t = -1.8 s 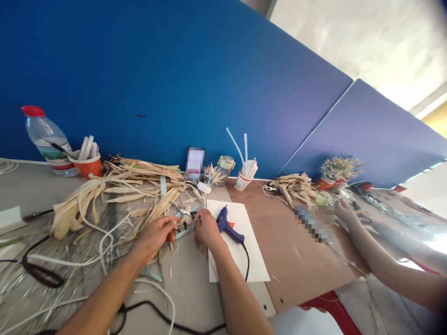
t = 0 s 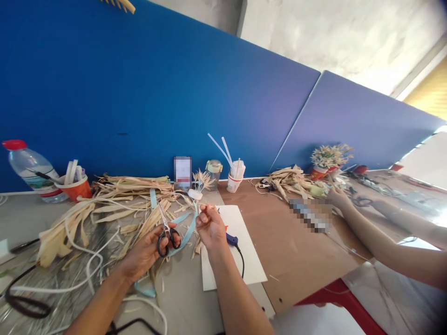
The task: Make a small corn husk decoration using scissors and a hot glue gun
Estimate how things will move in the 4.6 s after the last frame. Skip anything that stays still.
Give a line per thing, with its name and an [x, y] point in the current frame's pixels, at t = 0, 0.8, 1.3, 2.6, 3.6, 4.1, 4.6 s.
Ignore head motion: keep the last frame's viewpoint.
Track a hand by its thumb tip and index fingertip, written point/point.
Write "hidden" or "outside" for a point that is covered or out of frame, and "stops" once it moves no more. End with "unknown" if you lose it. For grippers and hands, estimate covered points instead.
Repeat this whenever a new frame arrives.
black-handled scissors: [166, 234] [173, 242] [174, 240] [177, 242] [184, 242] stops
small corn husk strip: [199, 209] [189, 214] [188, 216] [187, 217] [188, 217] [164, 230] [156, 229]
left hand: [168, 237]/[175, 227] [183, 249]/[190, 237] [182, 247]/[191, 235] [184, 251]/[192, 236] [180, 246]/[187, 237] [168, 231]/[173, 232] [158, 225]/[158, 226]
right hand: [207, 206]/[209, 208] [189, 214]/[189, 215] [187, 215]/[187, 219] [190, 213]/[191, 217] [192, 213]/[192, 213] [171, 233]/[162, 230] [182, 228]/[177, 222]

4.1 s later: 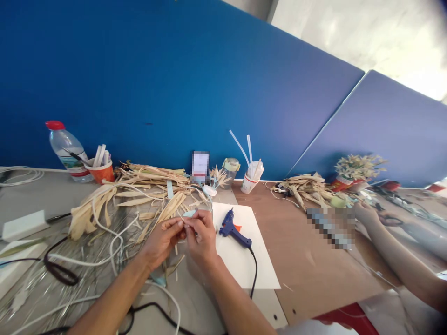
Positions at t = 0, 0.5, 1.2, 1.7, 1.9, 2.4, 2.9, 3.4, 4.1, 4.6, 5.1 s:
black-handled scissors: [199, 237] [198, 238] [192, 233] [198, 226] [189, 228] [204, 216] [200, 227] [196, 237] [195, 239] [199, 222] [192, 228]
small corn husk strip: [183, 221] [174, 219] [182, 226] [181, 223] [179, 218] [180, 220] [180, 219] [181, 220] [179, 224] [178, 216] [179, 219]
left hand: [187, 222]/[191, 224] [176, 215]/[176, 216] [186, 222]/[187, 228] [185, 222]/[185, 226] [183, 220]/[184, 223] [184, 220]/[183, 224] [181, 218]/[183, 221] [182, 221]/[179, 228] [180, 224]/[179, 230] [179, 216]/[181, 216] [181, 219]/[181, 218]
right hand: [190, 225]/[181, 221] [199, 222]/[193, 214] [193, 242]/[198, 233] [201, 229]/[204, 222] [193, 233]/[195, 226] [202, 220]/[200, 207] [196, 230]/[189, 220] [195, 242]/[185, 237] [196, 245]/[184, 239] [200, 229]/[198, 215] [193, 232]/[195, 222]

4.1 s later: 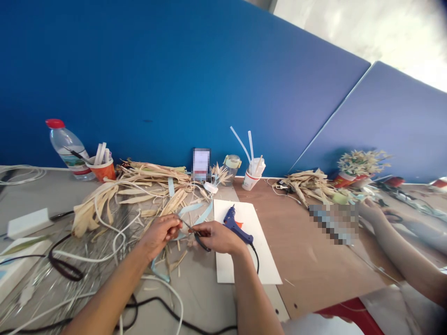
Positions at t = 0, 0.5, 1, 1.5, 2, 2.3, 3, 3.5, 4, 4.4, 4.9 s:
black-handled scissors: [197, 235] [200, 219] [193, 225] [187, 223] [187, 225] [185, 226] [187, 231] [199, 238] stops
small corn husk strip: [181, 221] [179, 213] [181, 216] [187, 220] [187, 222] [185, 217] [186, 220] [190, 223] [190, 223] [190, 221] [212, 205]
left hand: [181, 221]/[181, 227] [180, 213]/[182, 213] [183, 216]/[182, 215] [188, 222]/[189, 224] [188, 222]/[190, 226] [186, 218]/[187, 220] [186, 220]/[188, 221] [190, 225]/[189, 229] [191, 227]/[189, 230] [190, 225]/[188, 227] [192, 254]/[189, 254]
right hand: [197, 242]/[186, 235] [202, 226]/[200, 212] [195, 229]/[196, 219] [190, 228]/[190, 218] [188, 234]/[187, 225] [188, 233]/[188, 215] [189, 229]/[186, 222] [197, 221]/[189, 211] [195, 221]/[190, 225] [195, 219]/[192, 224] [210, 208]/[208, 214]

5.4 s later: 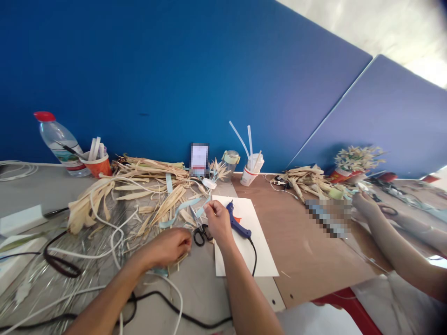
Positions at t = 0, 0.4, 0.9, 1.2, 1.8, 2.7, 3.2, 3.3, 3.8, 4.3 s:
small corn husk strip: [209, 203] [208, 204] [194, 211] [182, 212] [189, 217] [196, 210] [187, 215] stops
left hand: [188, 247]/[187, 251] [185, 257]/[185, 256] [178, 209]/[175, 211] [179, 209]/[173, 209] [183, 215]/[185, 219] [181, 212]/[177, 216] [187, 215]/[183, 217] [187, 216]/[183, 217] [186, 218]/[184, 217] [187, 222]/[188, 221]
right hand: [206, 205]/[205, 210] [205, 205]/[205, 211] [195, 213]/[196, 218] [189, 218]/[188, 223] [193, 221]/[192, 226] [200, 209]/[199, 215] [193, 211]/[192, 217] [194, 211]/[193, 216] [194, 215]/[192, 219] [194, 216]/[191, 219]

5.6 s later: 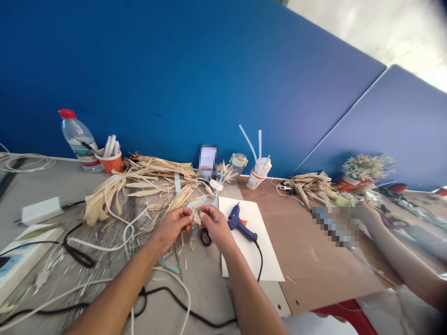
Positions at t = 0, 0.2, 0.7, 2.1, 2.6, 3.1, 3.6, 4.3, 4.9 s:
small corn husk strip: [196, 215] [201, 215] [206, 213] [201, 217] [201, 216] [204, 217] [206, 216] [205, 216] [199, 214]
left hand: [196, 217]/[193, 217] [200, 224]/[198, 222] [201, 224]/[199, 219] [200, 220]/[198, 223] [200, 221]/[197, 223] [203, 223]/[201, 225] [204, 223]/[201, 226] [202, 220]/[197, 227] [196, 216]/[193, 221]
right hand: [201, 215]/[198, 213] [203, 216]/[200, 206] [213, 206]/[214, 209] [204, 212]/[206, 213] [205, 211]/[207, 212] [208, 212]/[211, 207] [212, 209]/[215, 204] [212, 207]/[215, 204] [206, 212]/[202, 208]

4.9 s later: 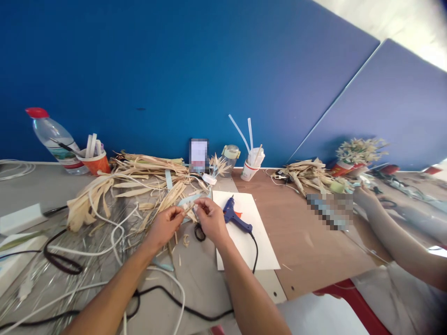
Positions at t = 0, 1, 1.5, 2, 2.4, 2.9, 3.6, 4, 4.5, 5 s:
left hand: [187, 212]/[185, 217] [189, 213]/[189, 212] [185, 215]/[185, 216] [187, 219]/[188, 220] [191, 220]/[190, 222] [193, 219]/[193, 222] [188, 212]/[187, 213] [190, 215]/[191, 213] [190, 214]/[191, 213] [187, 211]/[185, 213]
right hand: [197, 207]/[193, 204] [189, 210]/[189, 211] [195, 208]/[192, 201] [189, 215]/[190, 216] [194, 211]/[195, 214] [192, 209]/[196, 214] [191, 209]/[190, 213] [191, 210]/[190, 213] [191, 209]/[190, 212] [195, 207]/[195, 204]

